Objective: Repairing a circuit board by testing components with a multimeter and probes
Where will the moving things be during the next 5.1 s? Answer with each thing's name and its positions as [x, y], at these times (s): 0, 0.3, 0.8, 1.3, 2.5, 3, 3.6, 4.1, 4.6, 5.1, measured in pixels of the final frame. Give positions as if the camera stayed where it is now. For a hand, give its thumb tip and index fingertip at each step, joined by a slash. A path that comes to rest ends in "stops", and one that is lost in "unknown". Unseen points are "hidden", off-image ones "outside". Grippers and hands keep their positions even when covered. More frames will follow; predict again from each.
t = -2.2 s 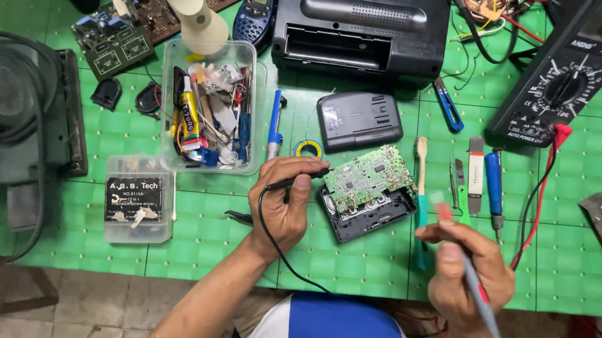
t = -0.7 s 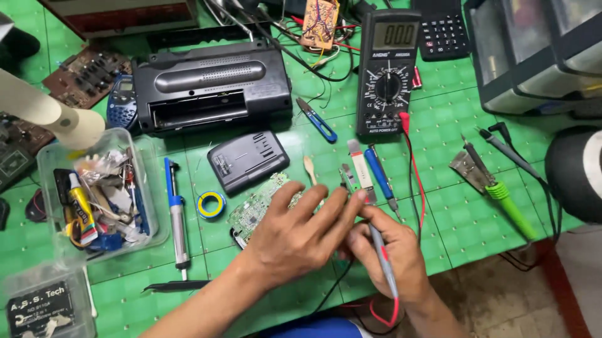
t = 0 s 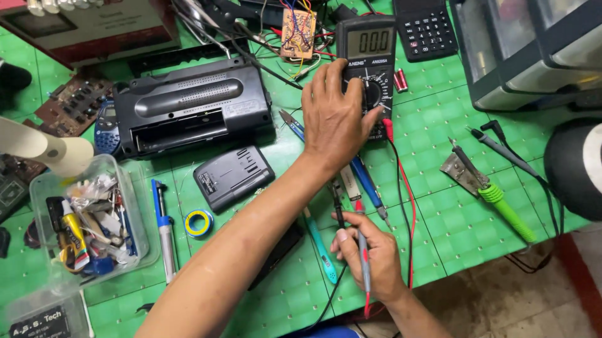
red and grey multimeter probe: [363, 249] [362, 252] [358, 252] [357, 251] [357, 252] [357, 252] [361, 256] [370, 270] [318, 309] [319, 244]
black multimeter probe: [339, 208] [336, 213] [332, 218] [332, 218] [332, 219] [332, 218] [337, 221] [344, 234] [243, 288] [193, 297]
black digital multimeter with rotary dial: [369, 86] [368, 88] [366, 87] [366, 86] [366, 87] [366, 87] [362, 99] stops
left hand: [379, 113]/[355, 89] [379, 103]/[357, 89] [372, 104]/[358, 94] [365, 108]/[362, 91] [358, 109]/[369, 95] [355, 111]/[369, 97] [345, 96]/[357, 74] [269, 284]/[281, 262] [259, 314]/[254, 287] [204, 287]/[187, 275]
right hand: [340, 234]/[335, 218] [338, 236]/[334, 219] [335, 237]/[331, 220] [335, 238]/[331, 220] [336, 238]/[331, 220] [335, 238]/[330, 221] [337, 238]/[337, 221] [337, 261]/[346, 236] [292, 320]/[291, 286] [296, 228]/[297, 204]

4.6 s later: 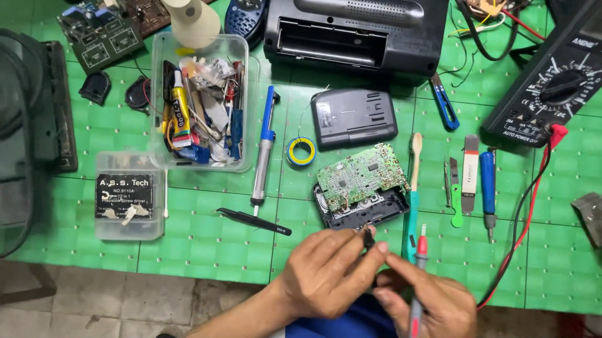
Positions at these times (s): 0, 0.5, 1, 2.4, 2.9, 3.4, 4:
red and grey multimeter probe: [418, 291] [444, 228] [432, 238] [435, 233] [433, 249] [410, 259] [413, 266]
black multimeter probe: [369, 242] [298, 227] [294, 210] [299, 216] [312, 193] [331, 180] [319, 219]
green circuit board in black casing: [363, 186] [363, 186] [360, 194] [360, 203] [359, 205] [362, 207] [367, 207]
teal and cream toothbrush: [413, 199] [413, 199] [409, 206] [439, 192] [437, 198] stops
left hand: [386, 277]/[382, 247] [309, 221]/[300, 202] [306, 205]/[300, 188] [324, 223]/[299, 196] [318, 198]/[316, 174] [343, 187]/[341, 157] [335, 219]/[331, 197]
right hand: [380, 289]/[391, 256] [421, 202]/[431, 177] [406, 215]/[418, 183] [410, 212]/[421, 184] [392, 243]/[417, 212] [368, 253]/[401, 222] [368, 257]/[405, 224]

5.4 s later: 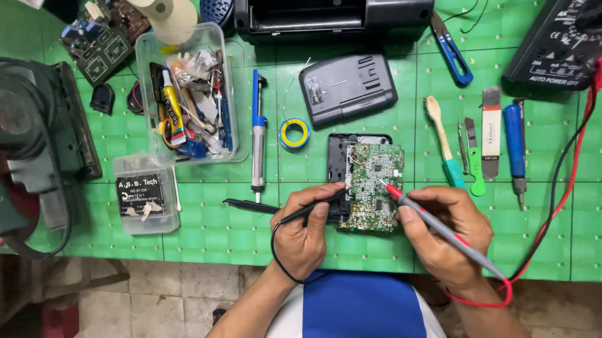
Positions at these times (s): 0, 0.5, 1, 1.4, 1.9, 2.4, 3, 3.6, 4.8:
red and grey multimeter probe: [442, 229] [459, 239] [590, 180] [578, 177] [462, 235] [446, 223] [440, 223] [437, 222] [433, 223]
left hand: [323, 204]/[329, 195] [320, 204]/[324, 194] [322, 204]/[324, 193] [320, 204]/[324, 194] [325, 206]/[333, 195] [332, 208]/[338, 198] [331, 205]/[339, 196] [330, 204]/[339, 197] [334, 204]/[344, 198]
right hand: [405, 209]/[417, 194] [432, 213]/[415, 195] [561, 132]/[580, 125] [551, 132]/[569, 123] [424, 208]/[429, 185] [404, 205]/[412, 200] [396, 205]/[405, 203] [393, 206]/[401, 200] [392, 209]/[400, 206]

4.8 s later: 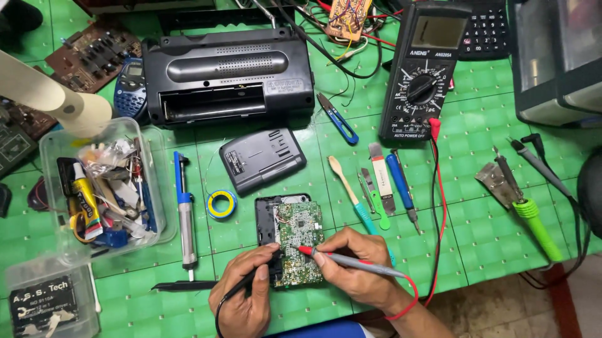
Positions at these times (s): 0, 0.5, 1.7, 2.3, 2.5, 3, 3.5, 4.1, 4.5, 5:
red and grey multimeter probe: [350, 262] [350, 262] [356, 262] [352, 262] [352, 263] [354, 262] [349, 264] [348, 262] [372, 272] [423, 116]
right hand: [315, 257]/[323, 253] [315, 256]/[322, 253] [320, 255]/[325, 248] [318, 257]/[322, 253] [317, 257]/[324, 254] [320, 256]/[324, 252] [316, 257]/[322, 253] [315, 257]/[322, 254] [340, 253]/[337, 251] [421, 99]/[435, 107]

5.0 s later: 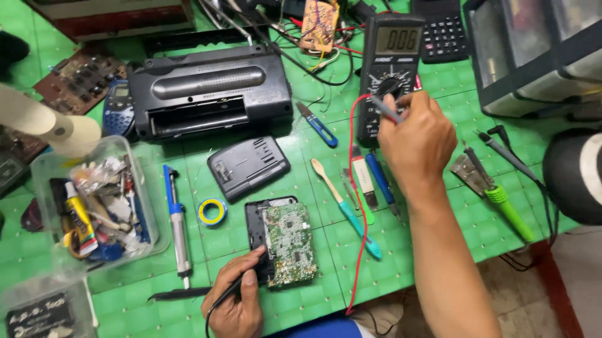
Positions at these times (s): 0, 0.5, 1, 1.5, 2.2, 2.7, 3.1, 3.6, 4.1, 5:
red and grey multimeter probe: [393, 115] [397, 93] [387, 89] [386, 100] [393, 93] [393, 90] [420, 190] [360, 245] [349, 246] [345, 246]
black multimeter probe: [237, 283] [237, 281] [237, 285] [239, 281] [237, 281] [239, 283] [237, 281] [240, 280] [242, 276] [243, 271]
left hand: [248, 270]/[257, 259] [247, 271]/[255, 262] [249, 273]/[257, 259] [249, 271]/[256, 261] [248, 272]/[255, 261] [249, 272]/[256, 260] [246, 273]/[253, 262] [249, 271]/[256, 260] [255, 265]/[259, 255] [256, 259]/[261, 250]
right hand: [390, 101]/[403, 106] [393, 96]/[406, 98] [391, 101]/[400, 99] [387, 106]/[395, 104] [388, 99]/[393, 102] [387, 95]/[393, 102] [439, 195]/[419, 169] [328, 242]/[328, 233] [315, 243]/[319, 238] [312, 242]/[316, 237]

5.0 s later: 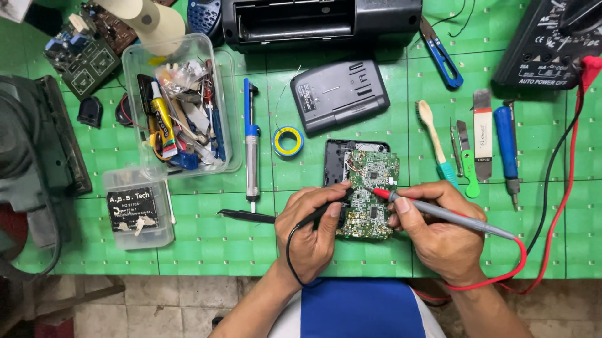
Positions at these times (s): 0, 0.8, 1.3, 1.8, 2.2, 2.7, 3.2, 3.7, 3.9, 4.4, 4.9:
black multimeter probe: [320, 212] [320, 214] [322, 212] [319, 209] [319, 210] [320, 211] [320, 211] [324, 217] [325, 215] [328, 217] [330, 220]
left hand: [337, 203]/[342, 195] [336, 206]/[343, 197] [336, 203]/[346, 194] [333, 205]/[341, 196] [334, 203]/[341, 196] [334, 204]/[342, 197] [335, 204]/[343, 197] [340, 210]/[348, 202] [340, 209]/[348, 201] [344, 209]/[350, 202] [346, 213]/[354, 206]

